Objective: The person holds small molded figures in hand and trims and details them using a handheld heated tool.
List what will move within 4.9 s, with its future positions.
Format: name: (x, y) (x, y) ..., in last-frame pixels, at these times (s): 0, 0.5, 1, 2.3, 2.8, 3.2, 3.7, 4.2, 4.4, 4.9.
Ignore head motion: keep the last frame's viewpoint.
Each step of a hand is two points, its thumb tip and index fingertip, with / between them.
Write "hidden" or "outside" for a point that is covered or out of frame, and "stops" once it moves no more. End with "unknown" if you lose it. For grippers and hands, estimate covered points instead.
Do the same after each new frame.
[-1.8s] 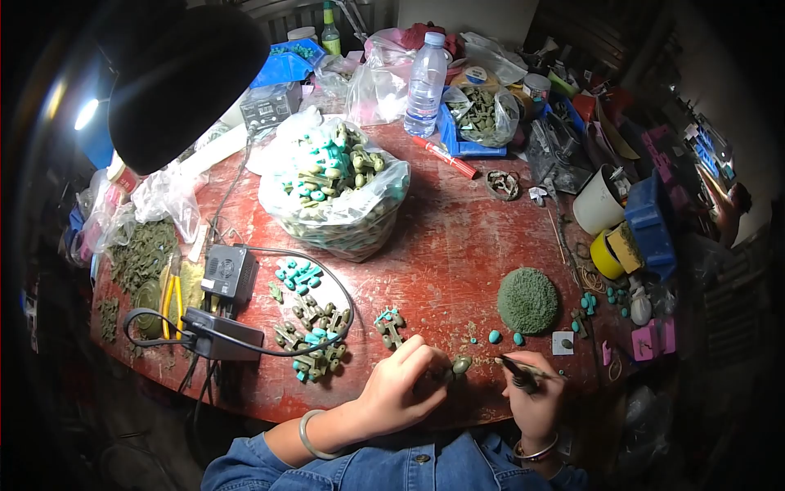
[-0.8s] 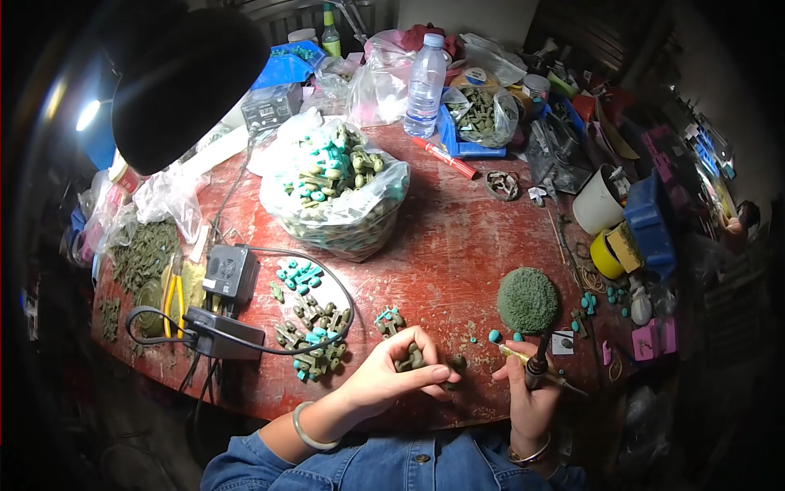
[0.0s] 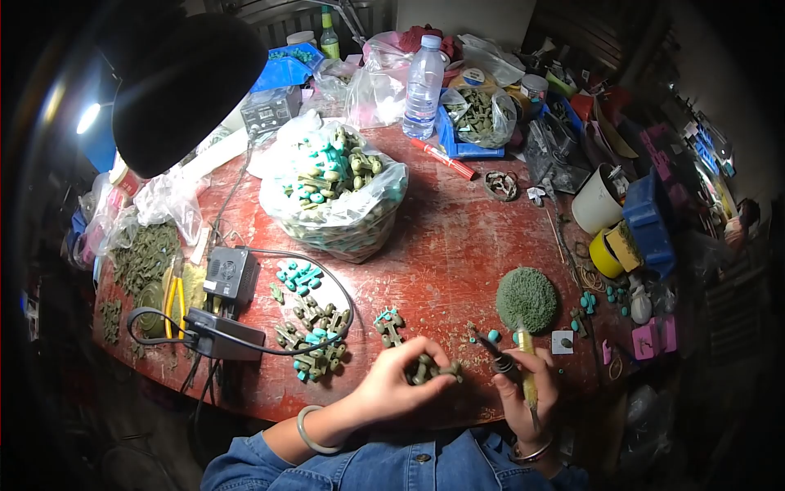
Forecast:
olive green molded figure cluster: (432, 371) (426, 352) (425, 354) hidden hidden (426, 355) stops
black handheld heated tool: (505, 365) (547, 357) (490, 373) (486, 372) (486, 372) (486, 372) (487, 372) (478, 379) stops
yellow-handled craft knife: (529, 378) (561, 374) (517, 388) (514, 389) (514, 388) (514, 388) (514, 388) (505, 392) stops
left hand: (450, 381)/(442, 367) (431, 347)/(429, 344) (439, 365)/(437, 344) unknown
right hand: (493, 376)/(510, 354) (542, 363)/(555, 352) (492, 388)/(503, 375) (490, 386)/(501, 375) unknown

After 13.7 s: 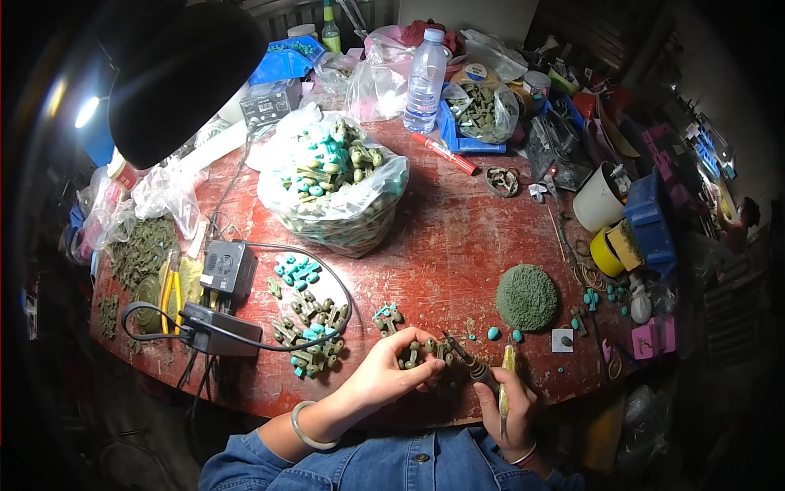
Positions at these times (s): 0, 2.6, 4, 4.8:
black handheld heated tool: hidden (474, 371) (477, 369) (499, 370)
yellow-handled craft knife: hidden (502, 386) (504, 386) (524, 387)

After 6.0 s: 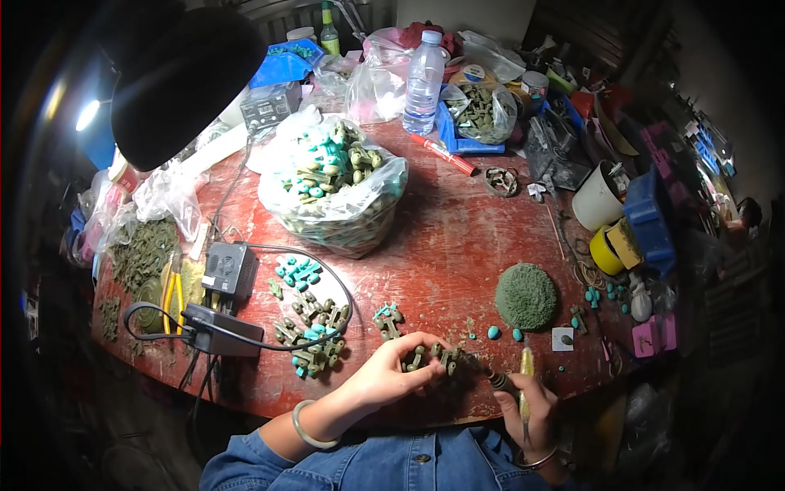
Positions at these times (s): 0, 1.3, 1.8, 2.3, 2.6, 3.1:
black handheld heated tool: (498, 381) (484, 378) (490, 379) (482, 380) stops
yellow-handled craft knife: (525, 390) (511, 392) stops
right hand: (499, 390)/(511, 377) (485, 390)/(498, 380) stops

